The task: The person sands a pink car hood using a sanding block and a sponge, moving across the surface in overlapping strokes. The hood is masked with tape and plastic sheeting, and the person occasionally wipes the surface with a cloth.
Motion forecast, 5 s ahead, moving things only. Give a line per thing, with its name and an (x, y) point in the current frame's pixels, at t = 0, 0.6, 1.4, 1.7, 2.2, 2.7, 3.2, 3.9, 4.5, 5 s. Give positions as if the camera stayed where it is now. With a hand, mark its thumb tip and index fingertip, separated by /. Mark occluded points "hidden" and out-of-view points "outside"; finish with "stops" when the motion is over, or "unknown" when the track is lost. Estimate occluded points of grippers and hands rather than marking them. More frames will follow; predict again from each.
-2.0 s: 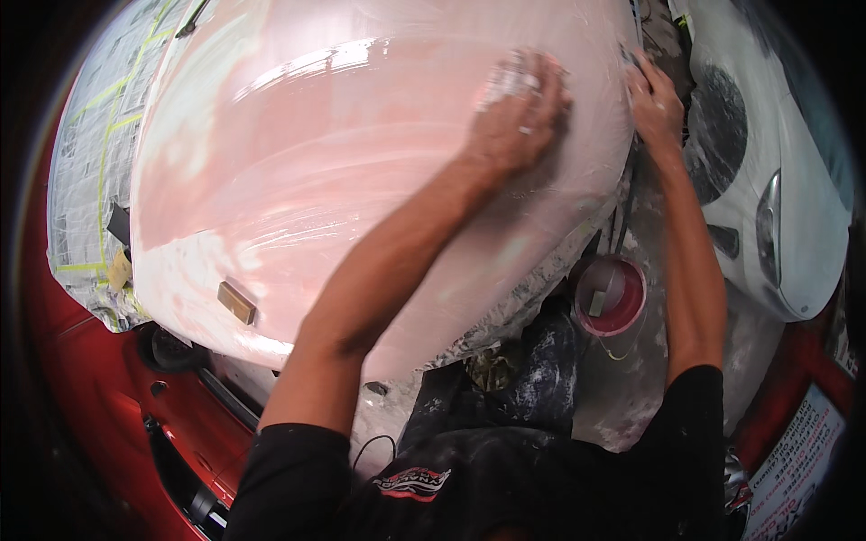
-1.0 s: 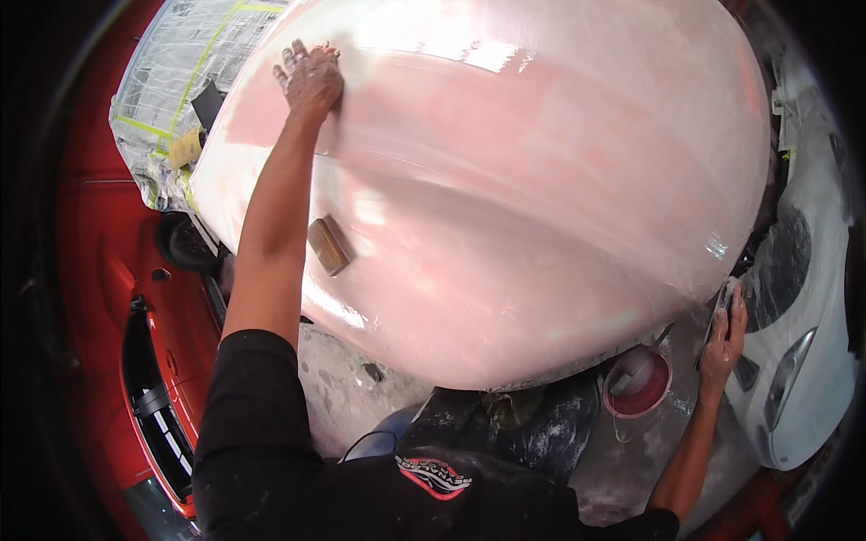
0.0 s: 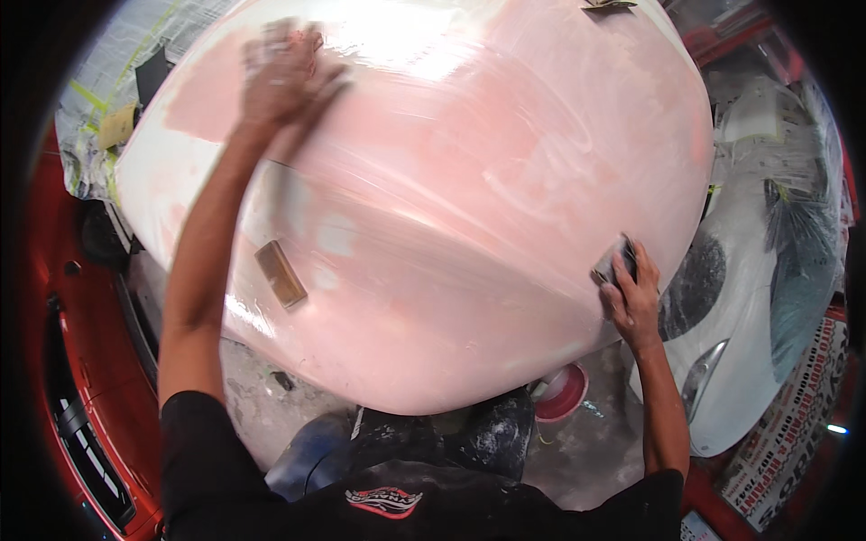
pink wiping cloth: (303, 51) (284, 58) (279, 68) (293, 60) (314, 48) (307, 47) (306, 51) (306, 47) (295, 48) (286, 50)
dark sanding block wrapped in sandpaper: (618, 264) (538, 188) (470, 133) (510, 180) (438, 139) (465, 140) (630, 226) (672, 188) (633, 266) (638, 275)
left hand: (347, 78)/(326, 30) (306, 68)/(290, 39) (296, 60)/(297, 37) (290, 58)/(296, 42) (303, 51)/(310, 31) (306, 55)/(313, 35) (294, 56)/(303, 34) (291, 60)/(302, 38) unknown
right hand: (608, 284)/(613, 252) (535, 208)/(525, 172) (486, 166)/(457, 134) (520, 213)/(495, 180) (398, 161)/(397, 129) (428, 167)/(427, 137) (615, 240)/(622, 212) (658, 197)/(669, 181) (627, 266)/(642, 242) (628, 274)/(645, 251)

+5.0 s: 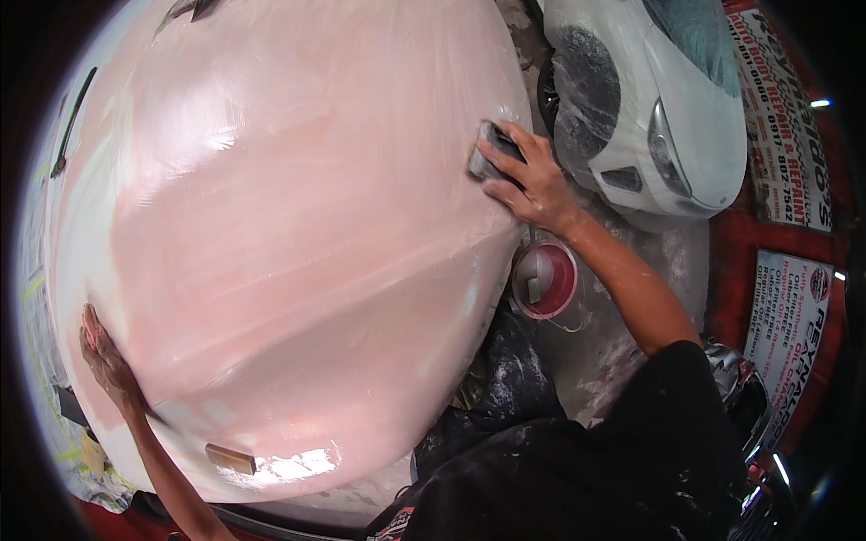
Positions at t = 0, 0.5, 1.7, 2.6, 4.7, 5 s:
pink wiping cloth: (91, 326) (92, 327) hidden (92, 323) (521, 158) (501, 256)
dark sanding block wrapped in sandpaper: (495, 151) (498, 154) (535, 125) (525, 102) (586, 228) (563, 231)
right hand: (486, 160)/(478, 123) (487, 161)/(480, 128) (519, 156)/(531, 127) (515, 120)/(516, 92) (572, 235)/(585, 211) (550, 241)/(563, 216)

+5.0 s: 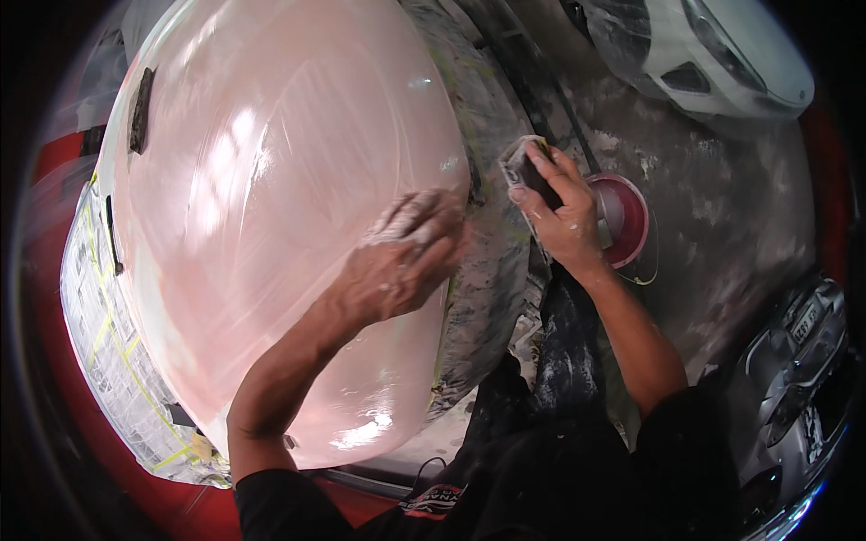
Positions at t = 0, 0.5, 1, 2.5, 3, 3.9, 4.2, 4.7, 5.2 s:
pink wiping cloth: (444, 233) (226, 138) (224, 136) hidden hidden (207, 385) (205, 391) (347, 240) (226, 338)
dark sanding block wrapped in sandpaper: (532, 172) (459, 193) (452, 189) (352, 276) (345, 289) (245, 351) (328, 276) (459, 169) (404, 227)
left hand: (442, 254)/(459, 223) (230, 137)/(224, 118) (231, 132)/(220, 115) (228, 124)/(222, 110) (225, 119)/(216, 111) (203, 384)/(200, 381) (203, 388)/(204, 385) (369, 255)/(330, 222) (225, 347)/(220, 326)
right hand: (515, 192)/(529, 151) (447, 231)/(445, 187) (435, 197)/(438, 157) (354, 294)/(339, 266) (327, 324)/(311, 306) (261, 378)/(244, 367) (343, 296)/(317, 277) (447, 184)/(437, 142) (413, 243)/(380, 219)

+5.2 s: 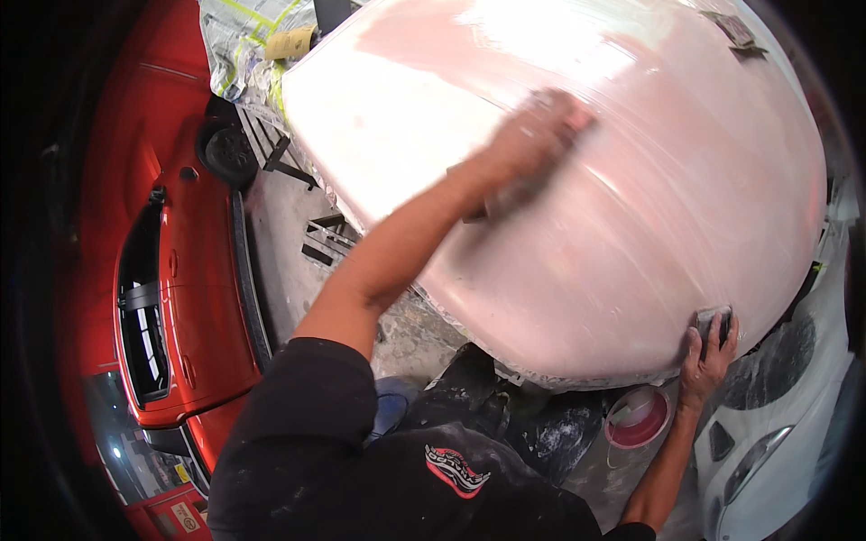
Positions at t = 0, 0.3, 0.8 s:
pink wiping cloth: (572, 116) (379, 62) (386, 53)
dark sanding block wrapped in sandpaper: (712, 329) (629, 206) (676, 227)
left hand: (576, 121)/(574, 105) (401, 60)/(390, 55) (393, 61)/(403, 46)
right hand: (696, 331)/(715, 312) (621, 222)/(627, 187) (656, 240)/(677, 216)

